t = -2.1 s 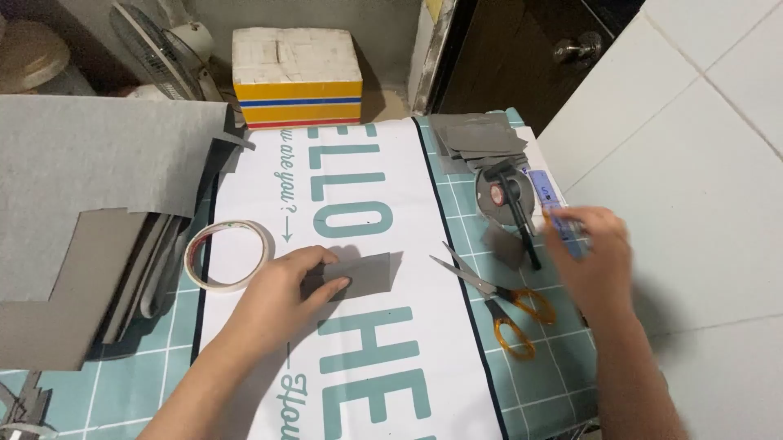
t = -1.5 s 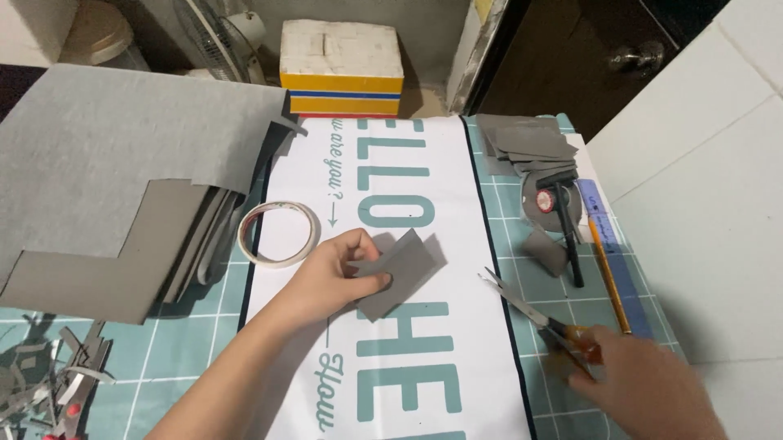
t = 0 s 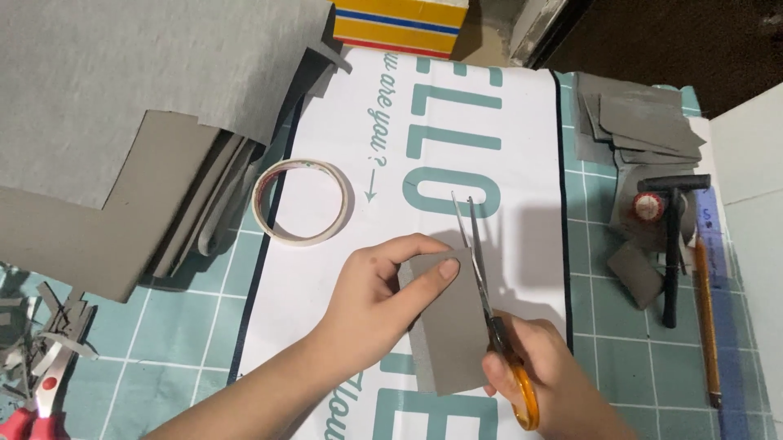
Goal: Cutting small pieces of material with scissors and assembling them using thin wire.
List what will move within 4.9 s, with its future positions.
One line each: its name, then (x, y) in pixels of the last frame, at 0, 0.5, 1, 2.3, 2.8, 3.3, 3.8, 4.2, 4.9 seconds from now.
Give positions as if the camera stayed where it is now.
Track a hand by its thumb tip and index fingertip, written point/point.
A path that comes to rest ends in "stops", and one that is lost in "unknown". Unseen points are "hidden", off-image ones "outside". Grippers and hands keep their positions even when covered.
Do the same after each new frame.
grey rectangular piece with a lighter edge strip: (449, 324) (444, 338) (442, 333) (442, 334) (444, 335) (440, 336) (442, 335) (434, 331) (402, 317)
left hand: (451, 265)/(455, 271) (451, 272)/(459, 280) (449, 263)/(454, 281) (452, 267)/(452, 283) (451, 269)/(452, 283) (450, 270)/(455, 281) (452, 264)/(453, 281) (447, 265)/(449, 280) (435, 268)/(435, 272)
right hand: (477, 352)/(470, 356) (477, 354)/(497, 371) (478, 356)/(499, 372) (478, 354)/(486, 369) (481, 357)/(504, 375) (483, 357)/(504, 376) (486, 356)/(486, 368) (485, 357)/(492, 372) (480, 345)/(487, 360)

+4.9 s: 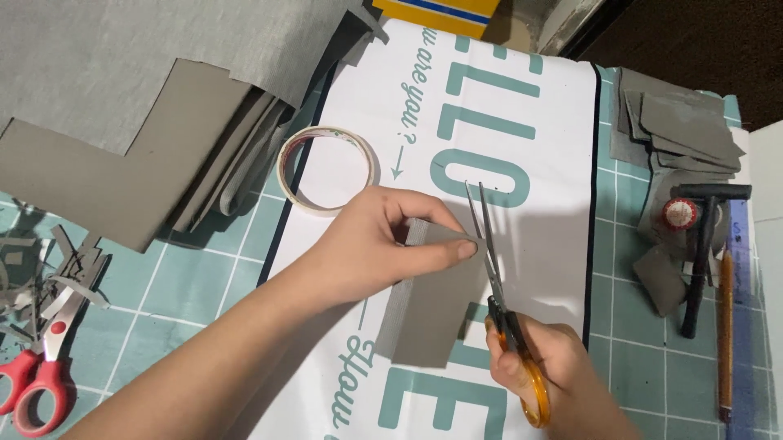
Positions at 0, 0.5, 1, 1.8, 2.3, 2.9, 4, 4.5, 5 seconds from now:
grey rectangular piece with a lighter edge strip: (431, 297) (417, 284) (405, 268) (445, 291) (502, 272) (485, 311) (459, 297) (455, 298) (450, 292)
orange-handled scissors: (499, 308) (494, 303) (493, 300) (580, 288) (691, 291) (603, 295) (503, 313) stops
left hand: (470, 250)/(469, 254) (462, 248)/(464, 245) (455, 245)/(461, 235) (470, 228)/(443, 234) (511, 282)/(510, 227) (504, 289)/(490, 295) (481, 255)/(484, 272) (481, 252)/(479, 271) (479, 254)/(482, 259)
right hand: (491, 337)/(497, 352) (490, 345)/(488, 339) (490, 342)/(484, 344) (487, 340)/(515, 322) (553, 297)/(592, 304) (522, 322)/(533, 314) (504, 327)/(496, 357) (495, 337)/(495, 352) (493, 345)/(490, 354)

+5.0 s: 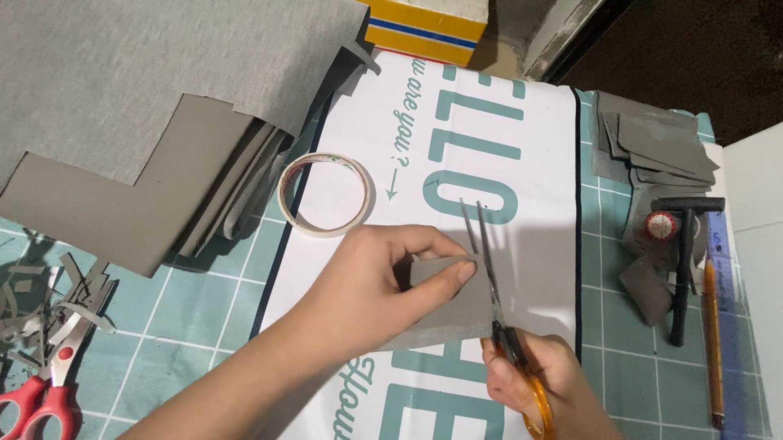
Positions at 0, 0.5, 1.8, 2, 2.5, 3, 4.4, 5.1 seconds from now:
grey rectangular piece with a lighter edge strip: (443, 308) (432, 302) (394, 295) (388, 293) (378, 281) (441, 280) (520, 306) (505, 314)
orange-handled scissors: (499, 323) (492, 321) (476, 328) (475, 329) (472, 329) (597, 299) (562, 290) (539, 300)
left hand: (468, 272)/(471, 276) (456, 273)/(462, 265) (421, 284)/(423, 270) (412, 284)/(414, 261) (397, 273)/(404, 173) (450, 269)/(452, 232) (452, 245)/(451, 247) (264, 231)/(278, 227)
right hand: (488, 359)/(487, 369) (488, 363)/(490, 373) (475, 370)/(493, 392) (474, 373)/(492, 392) (474, 374)/(491, 394) (573, 360)/(540, 335) (543, 338)/(545, 315) (521, 349)/(534, 299)

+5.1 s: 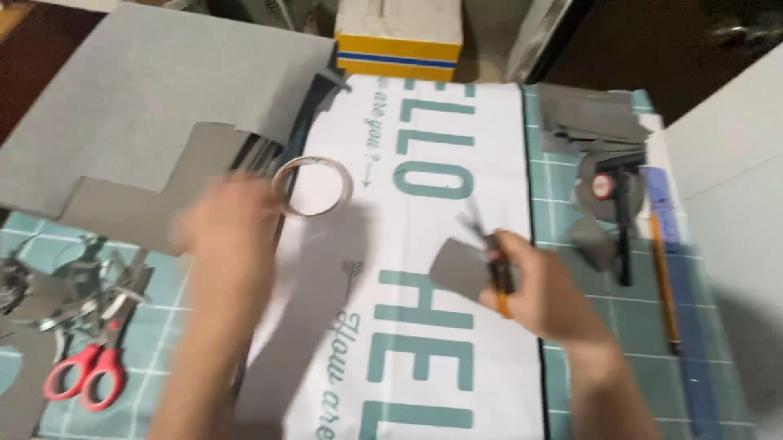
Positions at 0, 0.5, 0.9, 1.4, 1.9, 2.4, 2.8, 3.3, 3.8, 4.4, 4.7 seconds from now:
grey rectangular piece with a lighter edge strip: (465, 270) (465, 283) (470, 280) (461, 279) (451, 278) stops
orange-handled scissors: (494, 257) (545, 251) (585, 336) (574, 318) stops
dark thread spool with red and white label: (603, 187) (603, 187) (603, 187) (603, 187) (603, 187) (608, 188) (618, 187) (555, 210) (485, 210) (494, 213) (499, 216)
small dark grey square pad: (592, 242) (592, 242) (592, 242) (592, 242) (592, 242) (592, 242) (592, 242) (592, 242) (592, 242) (535, 254) (568, 241)
small black hammer: (624, 214) (624, 214) (624, 214) (624, 214) (624, 214) (618, 229) (646, 215) (620, 226) stops
left hand: (261, 222)/(274, 220) (155, 251)/(155, 234) (492, 366)/(493, 296) (512, 304)/(485, 281) (582, 233)/(572, 233) (605, 191)/(595, 184) (617, 197)/(611, 175) (556, 213)/(537, 202) (477, 226)/(481, 203) (524, 267)/(542, 227) (549, 248)/(547, 236)
right hand: (479, 296)/(488, 255) (535, 284)/(528, 260) (567, 363)/(588, 381) (568, 365)/(621, 381) (624, 185)/(643, 193) (615, 202)/(623, 204) (654, 186)/(650, 191) (622, 197)/(623, 202) (614, 257)/(621, 214) (547, 249)/(549, 244) (593, 230)/(587, 222)

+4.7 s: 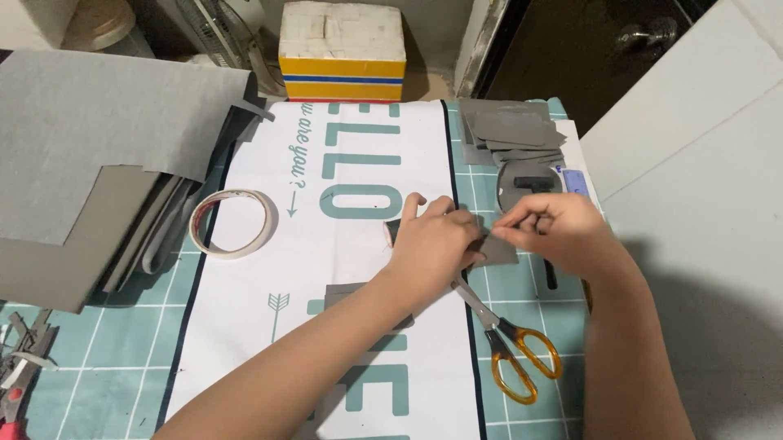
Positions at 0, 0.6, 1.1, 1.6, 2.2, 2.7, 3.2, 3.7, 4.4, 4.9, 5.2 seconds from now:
dark thread spool with red and white label: (394, 232) (394, 232) (373, 220) (378, 222) (350, 217) (344, 238) hidden hidden hidden hidden (359, 231)
left hand: (473, 259)/(470, 247) (388, 212)/(389, 206) (377, 235)/(368, 213) (382, 241)/(376, 217) (356, 231)/(362, 211) (385, 250)/(403, 223) (385, 247)/(407, 236) (398, 261)/(398, 249) (391, 254)/(392, 236) (391, 254)/(393, 245) (330, 203)/(333, 209)
right hand: (508, 238)/(502, 231) (528, 177)/(516, 179) (457, 202)/(441, 223) (399, 257)/(431, 243) (475, 191)/(519, 204) (401, 254)/(419, 247) (399, 253)/(443, 255) (410, 262)/(438, 258) (384, 307)/(393, 271) (381, 304)/(411, 281) (386, 276)/(396, 259)

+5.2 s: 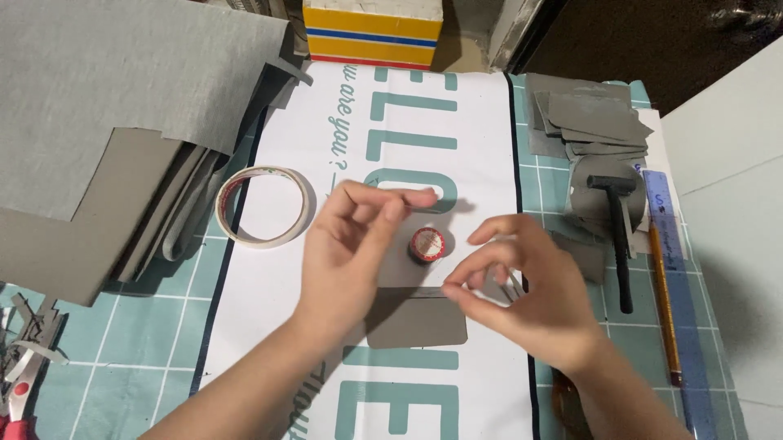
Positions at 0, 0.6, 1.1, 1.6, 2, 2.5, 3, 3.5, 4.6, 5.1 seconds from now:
left hand: (400, 209)/(401, 214) (452, 253)/(454, 237) (454, 273)/(456, 266) (445, 258)/(450, 276) (462, 260)/(444, 273) (456, 269)/(457, 259) (444, 245)/(441, 267) (449, 251)/(448, 260) (463, 280)/(471, 237) (467, 278)/(472, 268)
right hand: (447, 291)/(463, 274) (487, 275)/(519, 240) (456, 285)/(496, 235) (464, 301)/(486, 246) (458, 297)/(483, 242) (459, 280)/(488, 237) (460, 289)/(472, 289) (458, 271)/(472, 235) (471, 285)/(473, 278) (478, 268)/(487, 268)

